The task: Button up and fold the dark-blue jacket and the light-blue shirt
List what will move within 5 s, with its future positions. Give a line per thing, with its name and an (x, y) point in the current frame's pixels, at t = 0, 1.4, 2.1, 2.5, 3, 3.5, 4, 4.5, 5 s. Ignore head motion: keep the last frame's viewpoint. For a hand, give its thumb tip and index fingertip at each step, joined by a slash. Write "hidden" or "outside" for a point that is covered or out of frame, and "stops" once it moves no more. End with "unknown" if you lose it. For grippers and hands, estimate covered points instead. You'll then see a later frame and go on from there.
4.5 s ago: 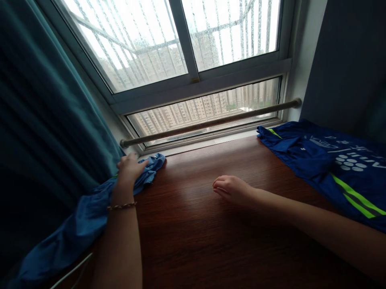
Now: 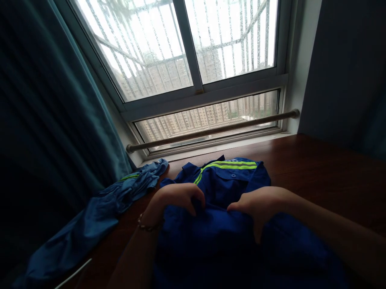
left hand: (195, 217)/(204, 208) (213, 183)/(213, 180) (215, 178)/(211, 175) (217, 173)/(217, 172) (223, 183)/(221, 180) (216, 175)/(212, 175) (212, 175)/(209, 171) (214, 175)/(210, 171) (215, 175)/(211, 171)
right hand: (261, 242)/(231, 211) (274, 140)/(283, 134) (227, 184)/(226, 178) (227, 184)/(227, 179) (231, 185)/(223, 183) (217, 175)/(216, 177) (216, 178)/(216, 177) (214, 176)/(213, 176) (215, 177)/(216, 179)

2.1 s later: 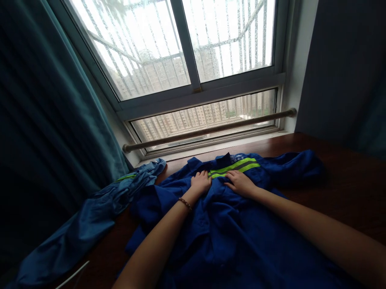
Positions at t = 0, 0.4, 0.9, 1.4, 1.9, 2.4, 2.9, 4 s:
left hand: (213, 177)/(210, 174) (215, 172)/(216, 171) (221, 182)/(220, 179) (214, 174)/(211, 174) (211, 174)/(208, 170) (212, 174)/(209, 170) (214, 174)/(210, 171) (218, 171)/(217, 169)
right hand: (225, 183)/(225, 177) (226, 183)/(226, 178) (229, 184)/(221, 182) (215, 174)/(215, 176) (214, 177)/(214, 176) (213, 175)/(212, 176) (214, 176)/(215, 178) (219, 171)/(215, 161)

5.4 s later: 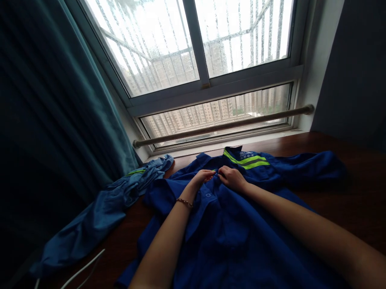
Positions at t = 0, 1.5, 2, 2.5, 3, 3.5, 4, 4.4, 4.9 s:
left hand: (217, 173)/(215, 175) (221, 171)/(222, 174) (231, 177)/(226, 180) (220, 175)/(215, 178) (218, 183)/(215, 182) (223, 180)/(218, 183) (220, 178)/(218, 179) (221, 179)/(222, 180) (226, 185)/(227, 182)
right hand: (219, 176)/(219, 175) (223, 172)/(220, 166) (237, 147)/(233, 146) (225, 156)/(222, 150) (218, 185)/(213, 183) (221, 182)/(220, 183) (221, 182)/(220, 177) (222, 181)/(216, 174) (225, 182)/(221, 180)

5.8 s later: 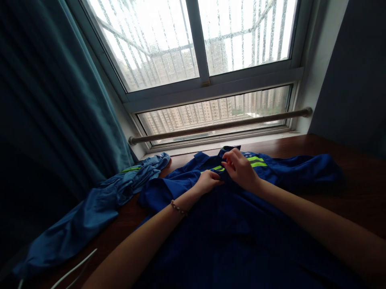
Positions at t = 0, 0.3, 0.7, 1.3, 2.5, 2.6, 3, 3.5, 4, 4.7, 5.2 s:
left hand: (225, 184)/(218, 186) (223, 184)/(221, 187) (223, 183)/(220, 187) (223, 181)/(220, 187) (228, 184)/(215, 189) (221, 177)/(213, 182) (217, 180)/(216, 181) (218, 182)/(217, 183) (219, 180)/(215, 183) (219, 181)/(215, 188) (226, 187)/(226, 178)
right hand: (225, 166)/(222, 162) (222, 188)/(221, 184) (221, 186)/(222, 185) (220, 184)/(224, 184) (232, 159)/(233, 158) (229, 161)/(229, 157) (218, 185)/(218, 184) (218, 189)/(219, 190) (220, 186)/(217, 187) (219, 185)/(223, 188) (226, 177)/(223, 175)

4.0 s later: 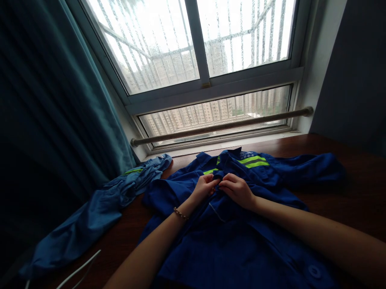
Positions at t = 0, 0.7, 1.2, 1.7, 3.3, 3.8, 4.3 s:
dark-blue jacket with neon stripes: (234, 218) (234, 219) (234, 219) (235, 217) hidden hidden (150, 190)
left hand: (221, 180)/(218, 184) (221, 181)/(217, 188) (228, 187)/(228, 178) (198, 209)/(194, 176) unknown
right hand: (222, 186)/(219, 188) (221, 186)/(225, 188) (228, 178)/(225, 175) (264, 152)/(268, 152) unknown

